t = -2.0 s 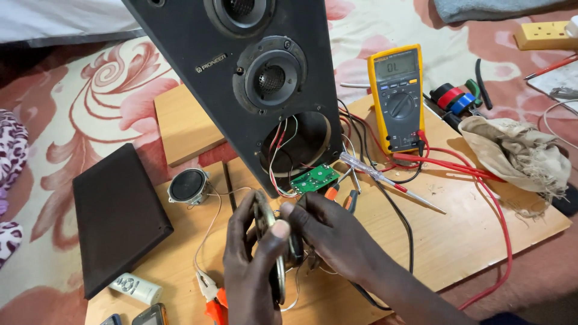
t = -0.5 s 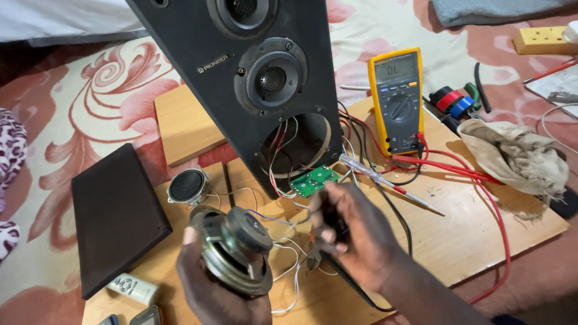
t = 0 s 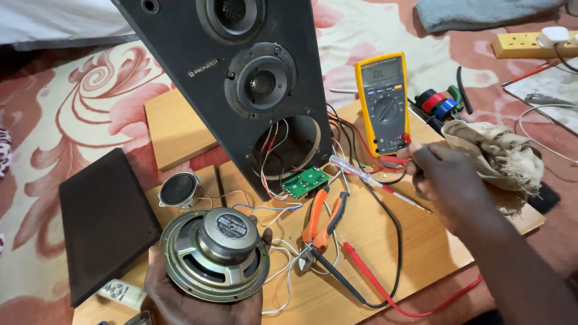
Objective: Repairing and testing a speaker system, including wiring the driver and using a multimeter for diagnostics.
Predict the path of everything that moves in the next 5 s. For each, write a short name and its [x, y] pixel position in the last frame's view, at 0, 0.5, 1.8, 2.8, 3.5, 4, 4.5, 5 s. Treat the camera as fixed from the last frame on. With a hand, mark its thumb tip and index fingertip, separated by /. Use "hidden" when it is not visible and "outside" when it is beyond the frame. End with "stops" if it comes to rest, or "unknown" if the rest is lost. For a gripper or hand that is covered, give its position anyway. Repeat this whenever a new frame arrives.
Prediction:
frayed beige rag: [497, 158] [497, 158] [497, 158] [497, 158] [486, 143] [471, 165] [441, 167] [430, 174]
clear-handled tester screwdriver: [376, 182] [376, 182] [360, 195] [368, 193] stops
right hand: [415, 143]/[409, 159] [422, 154]/[426, 175] [378, 184]/[379, 176] [428, 135]/[420, 161] [501, 139]/[514, 143] [390, 187]/[382, 194] [494, 145]/[511, 156] [475, 163]/[480, 166]

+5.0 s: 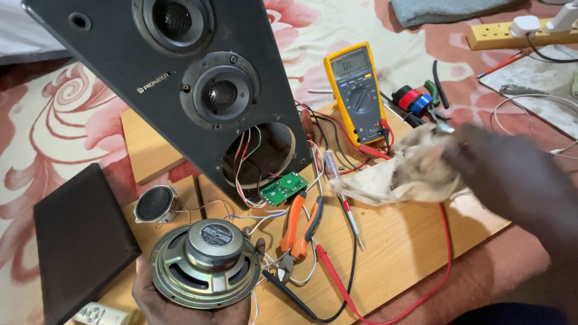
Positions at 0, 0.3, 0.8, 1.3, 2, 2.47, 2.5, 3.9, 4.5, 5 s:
frayed beige rag: [411, 172] [384, 188] [379, 190] [383, 206] [352, 237] stops
bunch of small black screws: hidden hidden hidden hidden hidden hidden hidden [400, 193] [399, 210] [382, 212]
left hand: [144, 254]/[182, 240] [145, 252]/[187, 242] [145, 259]/[173, 250] [149, 253]/[185, 248] [149, 255]/[176, 244] [153, 252]/[187, 241] [153, 252]/[188, 239] [152, 248]/[193, 236] [149, 250]/[187, 241] [148, 252]/[187, 233]
right hand: [453, 158]/[459, 161] [377, 213]/[400, 225] [389, 176]/[395, 185] [376, 177]/[373, 192] [443, 138]/[458, 151] [402, 148]/[385, 157] [403, 146]/[387, 159] [399, 189]/[399, 189] [393, 178]/[390, 183] [391, 203]/[373, 205]

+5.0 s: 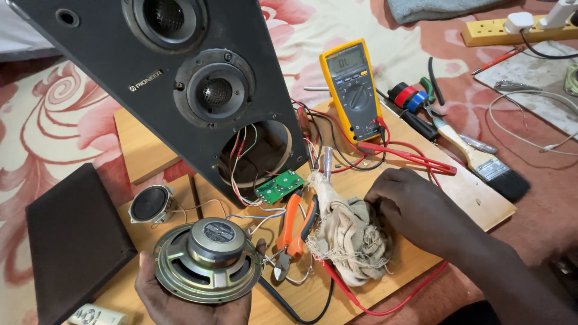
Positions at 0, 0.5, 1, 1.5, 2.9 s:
frayed beige rag: [349, 235] [349, 235] [349, 235] [341, 233] [441, 132]
left hand: [143, 253]/[184, 233] [164, 258]/[159, 252] [145, 250]/[184, 236] [141, 251]/[182, 223] [139, 251]/[178, 235]
right hand: [389, 201]/[371, 203] [385, 171]/[367, 171] [365, 181]/[350, 185] [317, 225]/[324, 188] [469, 129]/[462, 111]

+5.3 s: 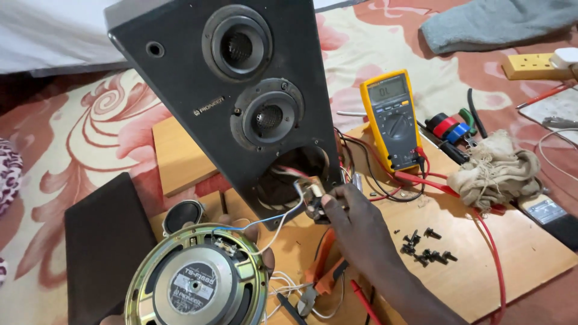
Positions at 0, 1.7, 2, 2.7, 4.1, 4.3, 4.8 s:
round metal woofer driver: hidden hidden hidden [233, 264] [245, 254] [263, 251] [294, 235]
orange-handled cutting pliers: [321, 273] [321, 273] [321, 273] [315, 255] [269, 308] [276, 310] [292, 317]
right hand: [329, 196]/[328, 204] [290, 182]/[297, 187] [291, 169]/[289, 166] [305, 283]/[312, 273] [286, 305]/[289, 299] outside/[277, 319] [345, 277]/[347, 269]

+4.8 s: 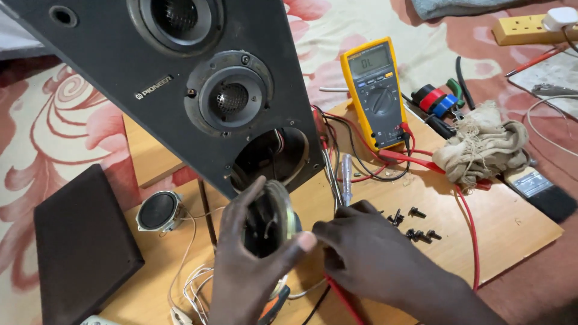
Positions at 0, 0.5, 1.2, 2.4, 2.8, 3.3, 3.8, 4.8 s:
round metal woofer driver: [269, 226] [304, 220] [301, 230] stops
left hand: [308, 236]/[264, 180] [346, 229]/[293, 181] [284, 207]/[266, 199] [275, 207]/[259, 200] [276, 209]/[261, 201] [276, 208]/[261, 201] [277, 209]/[261, 202] [274, 212]/[262, 204]
right hand: [328, 262]/[330, 254] [355, 234]/[362, 231] [343, 200]/[337, 198] [374, 98]/[389, 98] [377, 99]/[385, 91] [379, 109]/[371, 89] [373, 94]/[389, 91] [317, 175]/[311, 172]

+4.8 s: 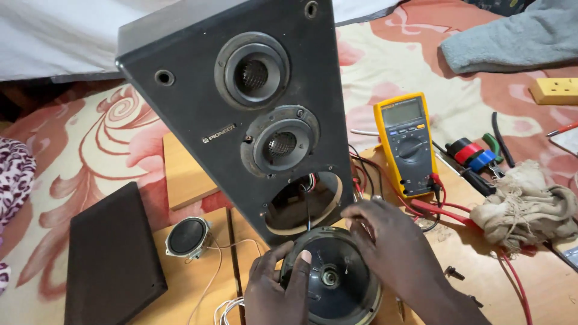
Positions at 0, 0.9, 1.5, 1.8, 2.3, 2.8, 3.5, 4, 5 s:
black Pioneer speaker cabinet: [262, 131] [262, 133] [255, 141] [260, 143] [267, 138] stops
left hand: [304, 255]/[291, 244] [303, 250]/[281, 228] [310, 245]/[285, 237] [305, 245]/[288, 240] [300, 258]/[290, 231] [311, 249]/[292, 233] [308, 264]/[287, 232] [316, 252]/[288, 231] [318, 255]/[285, 233]
right hand: [351, 222]/[345, 218] [366, 230]/[330, 197] [363, 244]/[330, 207] [338, 226]/[330, 199] [292, 196]/[291, 191] [291, 184]/[292, 176] [291, 189]/[291, 179] [458, 217]/[449, 211] [445, 270]/[440, 275]

